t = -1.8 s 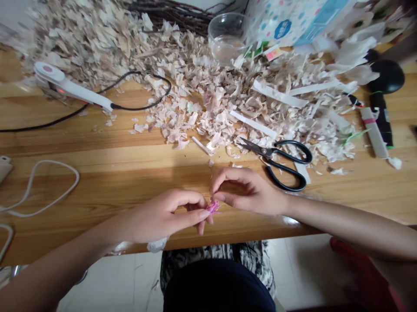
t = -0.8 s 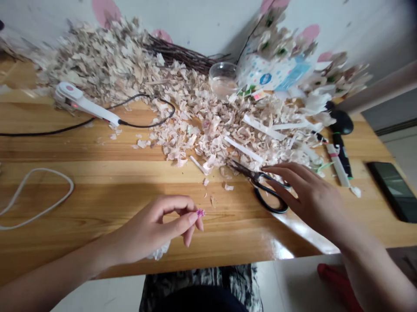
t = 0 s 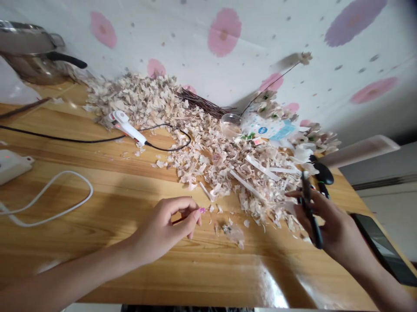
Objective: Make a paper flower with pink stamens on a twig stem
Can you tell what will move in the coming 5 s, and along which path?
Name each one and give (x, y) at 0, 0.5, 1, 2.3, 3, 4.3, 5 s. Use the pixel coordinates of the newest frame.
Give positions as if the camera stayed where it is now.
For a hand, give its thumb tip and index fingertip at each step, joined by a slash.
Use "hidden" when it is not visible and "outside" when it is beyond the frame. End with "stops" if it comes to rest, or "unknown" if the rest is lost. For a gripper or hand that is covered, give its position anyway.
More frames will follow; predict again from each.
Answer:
black-handled scissors: (308, 208) (234, 223) (216, 231) (222, 235) (218, 235) (290, 224) (317, 220)
twig with paper flower and pink stamens: (184, 224) (174, 210) (174, 210) (177, 221) (177, 215) (187, 257) (211, 218)
left hand: (203, 211)/(198, 228) (192, 195)/(188, 212) (191, 196)/(191, 212) (198, 199)/(203, 210) (197, 199)/(201, 210) (211, 245)/(202, 238) (218, 216)/(224, 204)
right hand: (292, 209)/(290, 199) (244, 249)/(218, 222) (222, 263)/(208, 238) (233, 271)/(211, 235) (210, 262)/(215, 241) (275, 223)/(276, 221) (299, 216)/(295, 216)

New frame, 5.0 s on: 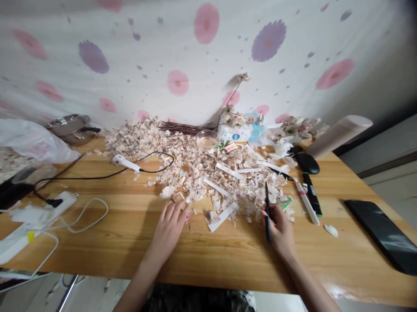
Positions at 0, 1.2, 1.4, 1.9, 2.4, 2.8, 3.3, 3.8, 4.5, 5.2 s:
black-handled scissors: (268, 212) (222, 193) (220, 195) (223, 196) (205, 215) (205, 216) (206, 216) stops
twig with paper flower and pink stamens: (180, 218) (162, 218) stops
small pale paper petal piece: hidden (207, 191) (205, 193) (206, 198) (190, 184) (194, 186) (195, 187) (194, 187) (193, 186) (196, 189)
left hand: (186, 217)/(193, 208) (205, 193)/(205, 186) (203, 193)/(204, 190) (202, 196)/(203, 196) (189, 186)/(192, 186) (190, 189)/(193, 189) (191, 189)/(194, 189) (189, 188)/(191, 188) (188, 187)/(189, 186) (192, 191)/(194, 190)
right hand: (260, 211)/(262, 212) (206, 195)/(219, 191) (206, 194)/(217, 193) (213, 191)/(216, 194) (200, 218)/(198, 223) (198, 220)/(198, 222) (199, 220)/(200, 224) (199, 221)/(204, 225) (197, 221)/(208, 223) (201, 221)/(208, 224)

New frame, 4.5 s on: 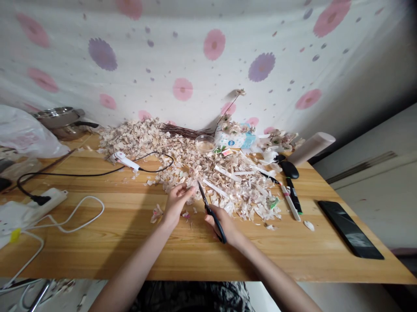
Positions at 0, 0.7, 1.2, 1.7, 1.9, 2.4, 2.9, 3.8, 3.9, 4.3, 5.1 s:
left hand: (191, 186)/(191, 185) (195, 189)/(196, 190) (193, 186)/(194, 187) (194, 186)/(196, 186) (194, 188)/(197, 188) (194, 187)/(194, 190) (194, 187)/(193, 192) (196, 190)/(194, 195) (195, 190)/(194, 195) (194, 189)/(195, 190) (196, 190)/(196, 192)
right hand: (202, 216)/(209, 220) (206, 216)/(210, 220) (206, 216)/(213, 222) (210, 219)/(212, 226) (213, 220)/(214, 228) (210, 220)/(213, 227) (212, 226)/(212, 230) (211, 222)/(213, 227) (210, 221)/(213, 226) (207, 218)/(214, 224) (212, 225)/(210, 225)

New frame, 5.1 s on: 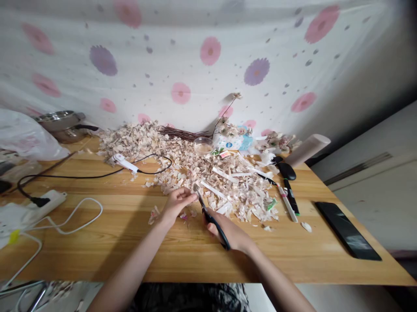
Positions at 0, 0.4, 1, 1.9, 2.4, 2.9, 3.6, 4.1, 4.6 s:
black-handled scissors: (210, 218) (210, 216) (211, 213) (212, 216) (217, 206) (217, 206) (217, 203) (207, 218) (207, 216)
small pale paper petal piece: (196, 189) (196, 188) (194, 189) (195, 193) (197, 195) (205, 204) (198, 194) (194, 187) (194, 189)
left hand: (193, 191)/(194, 194) (193, 192)/(193, 194) (195, 192)/(196, 196) (194, 194)/(195, 197) (196, 196)/(196, 199) (205, 205)/(202, 207) (195, 192)/(196, 193) (190, 188)/(192, 189) unknown
right hand: (208, 226)/(207, 227) (207, 223)/(209, 226) (202, 219)/(211, 223) (205, 221)/(212, 226) (207, 207)/(214, 217) (205, 206)/(209, 207) (213, 206)/(204, 204) (203, 220)/(201, 229) (204, 219)/(202, 228)

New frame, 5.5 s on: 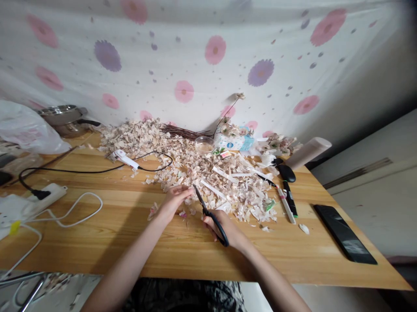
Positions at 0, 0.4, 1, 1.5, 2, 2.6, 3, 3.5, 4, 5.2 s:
black-handled scissors: (208, 214) (219, 202) (221, 199) (213, 207) (207, 218) (207, 217) (209, 216) (210, 215) (208, 217) (211, 215)
small pale paper petal piece: (194, 190) (199, 198) (207, 203) (198, 192) (192, 190) (193, 190) (192, 189) (192, 189) (193, 189) (194, 192)
left hand: (190, 186)/(191, 188) (199, 195)/(198, 200) (207, 201)/(206, 202) (195, 190)/(196, 192) (189, 185)/(191, 187) (191, 187)/(192, 190) (191, 187)/(192, 190) (190, 186)/(191, 189) (191, 186)/(193, 188) (194, 191)/(195, 195)
right hand: (202, 218)/(207, 229) (205, 202)/(205, 205) (208, 199)/(211, 203) (206, 210)/(202, 212) (198, 223)/(203, 225) (202, 222)/(206, 228) (201, 221)/(208, 227) (199, 219)/(209, 227) (204, 222)/(207, 231) (202, 220)/(210, 229)

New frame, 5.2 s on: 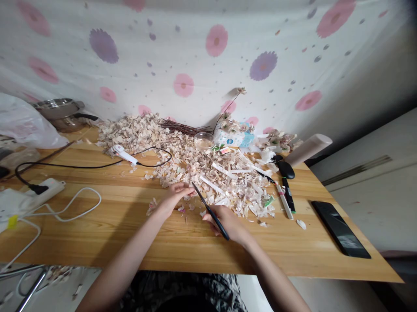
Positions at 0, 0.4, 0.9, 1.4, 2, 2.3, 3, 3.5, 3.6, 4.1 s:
black-handled scissors: (210, 211) (214, 207) (217, 203) (210, 207) (206, 212) (206, 211) (210, 209) (217, 202) stops
small pale paper petal piece: (193, 188) (196, 192) (204, 202) (196, 188) (196, 189) (196, 189) (194, 186) (204, 202) stops
left hand: (193, 187)/(194, 190) (197, 191)/(196, 195) (203, 202)/(201, 204) (195, 186)/(195, 188) (194, 187)/(193, 189) (193, 186)/(193, 189) (193, 187)/(193, 190) (207, 204)/(203, 206) stops
right hand: (201, 215)/(208, 224) (209, 209)/(206, 215) (202, 203)/(208, 206) (203, 209)/(200, 208) (198, 215)/(198, 217) (200, 216)/(202, 220) (199, 210)/(209, 219) (203, 202)/(207, 204) stops

